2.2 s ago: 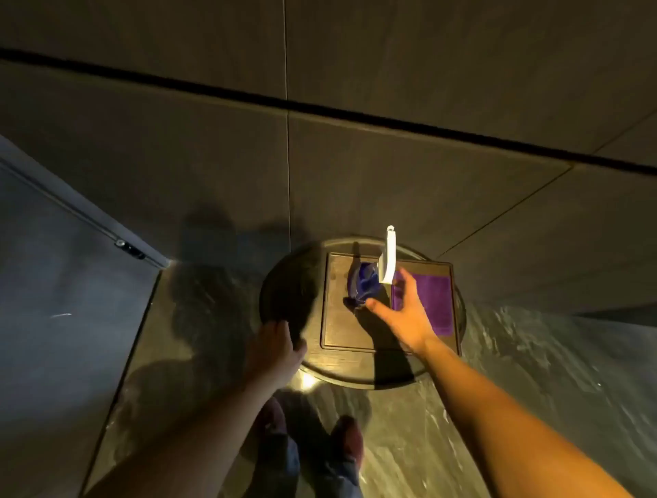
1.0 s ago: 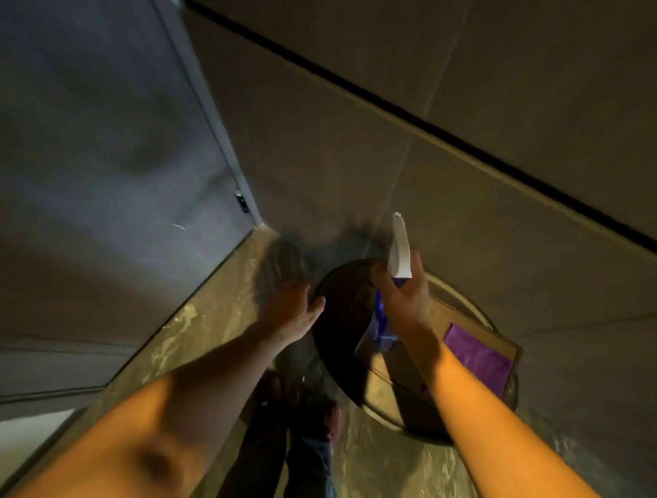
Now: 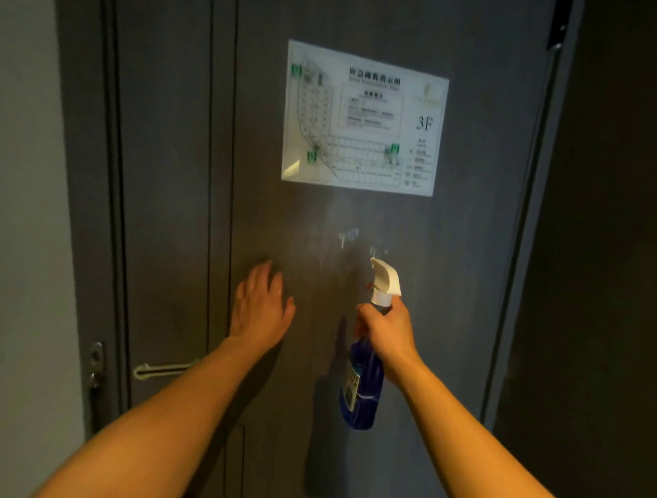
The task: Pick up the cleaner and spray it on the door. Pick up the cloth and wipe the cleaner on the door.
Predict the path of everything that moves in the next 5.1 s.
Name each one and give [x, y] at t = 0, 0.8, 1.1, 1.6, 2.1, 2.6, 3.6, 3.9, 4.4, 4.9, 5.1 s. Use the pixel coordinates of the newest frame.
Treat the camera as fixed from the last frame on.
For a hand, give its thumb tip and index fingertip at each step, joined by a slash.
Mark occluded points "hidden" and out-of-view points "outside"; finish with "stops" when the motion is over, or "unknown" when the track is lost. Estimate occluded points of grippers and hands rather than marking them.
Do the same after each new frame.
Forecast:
blue spray bottle with white trigger: [369, 354] [363, 313] [378, 318] [369, 342] [438, 426] outside outside outside outside stops
left hand: [289, 299]/[277, 273] [277, 277]/[262, 243] [277, 276]/[262, 241] [277, 279]/[262, 243] [332, 359]/[321, 331] outside outside outside outside unknown
right hand: [360, 315]/[362, 306] [357, 277]/[359, 272] [369, 284]/[370, 277] [361, 307]/[361, 301] [429, 383]/[435, 362] outside outside outside outside unknown

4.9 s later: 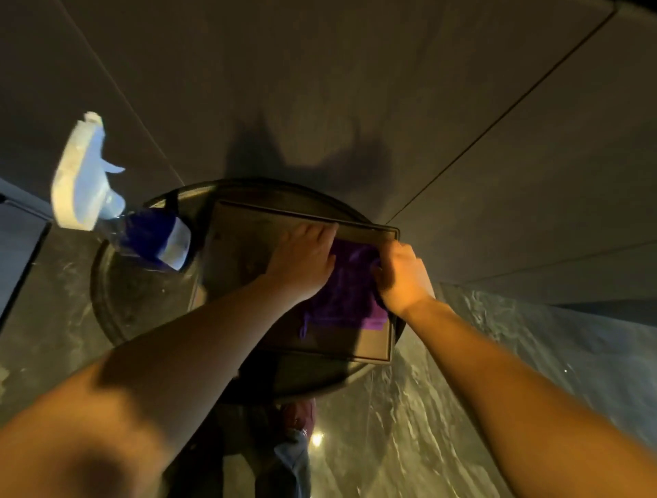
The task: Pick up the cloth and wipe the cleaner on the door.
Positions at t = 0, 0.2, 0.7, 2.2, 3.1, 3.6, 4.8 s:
left hand: [333, 256]/[332, 226] [332, 251]/[329, 232] [312, 265]/[298, 250] unknown

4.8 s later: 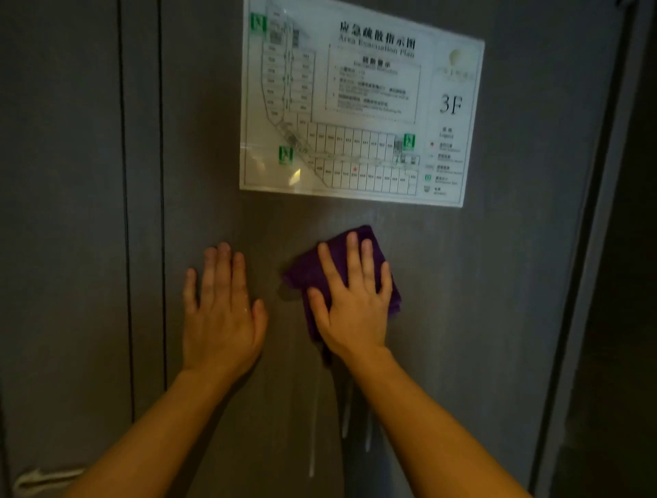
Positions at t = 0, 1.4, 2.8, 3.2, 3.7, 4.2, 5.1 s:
purple cloth: [345, 282] [310, 363] [356, 424] [354, 480] outside outside [361, 496]
left hand: [256, 297]/[228, 250] [253, 363]/[230, 319] [251, 435]/[230, 401] [253, 467]/[234, 439] outside/[233, 474] outside outside
right hand: [314, 287]/[330, 244] [284, 360]/[308, 324] [326, 418]/[354, 386] [334, 474]/[359, 442] outside/[352, 455] outside/[310, 482] [345, 496]/[366, 466]

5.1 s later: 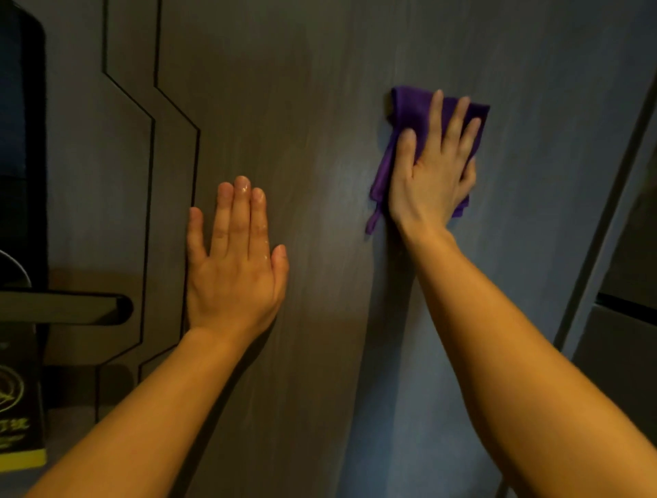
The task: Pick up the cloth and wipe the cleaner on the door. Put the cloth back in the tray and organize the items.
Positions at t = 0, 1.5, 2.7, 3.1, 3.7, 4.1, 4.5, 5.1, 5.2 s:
purple cloth: [429, 149] [383, 308] hidden hidden hidden hidden hidden hidden hidden
left hand: [277, 243]/[250, 188] [350, 283]/[366, 288] unknown
right hand: [412, 134]/[444, 98] [375, 305]/[391, 270] unknown

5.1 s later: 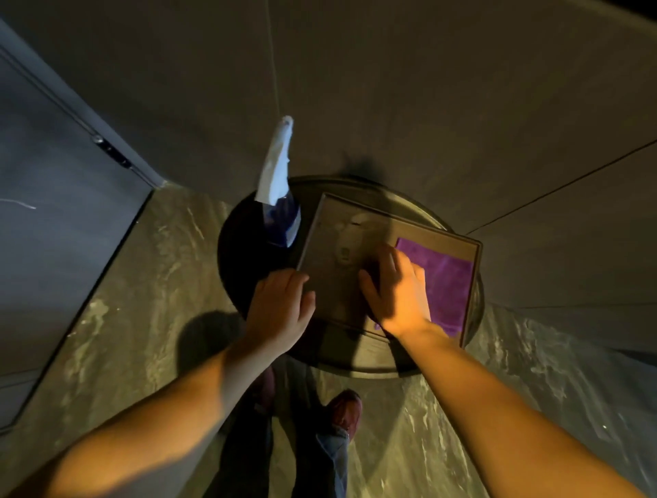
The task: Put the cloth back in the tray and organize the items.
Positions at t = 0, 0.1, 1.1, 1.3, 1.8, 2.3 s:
blue spray bottle with white trigger: [279, 200] [279, 200] [272, 198] [295, 194] [350, 221] [359, 222]
left hand: [311, 293]/[304, 280] [289, 293]/[279, 278] [269, 292]/[254, 259] stops
right hand: [363, 272]/[376, 250] [342, 266]/[356, 244] [263, 223]/[281, 190] [287, 225]/[308, 190] [339, 245]/[361, 212] [341, 253]/[370, 215]

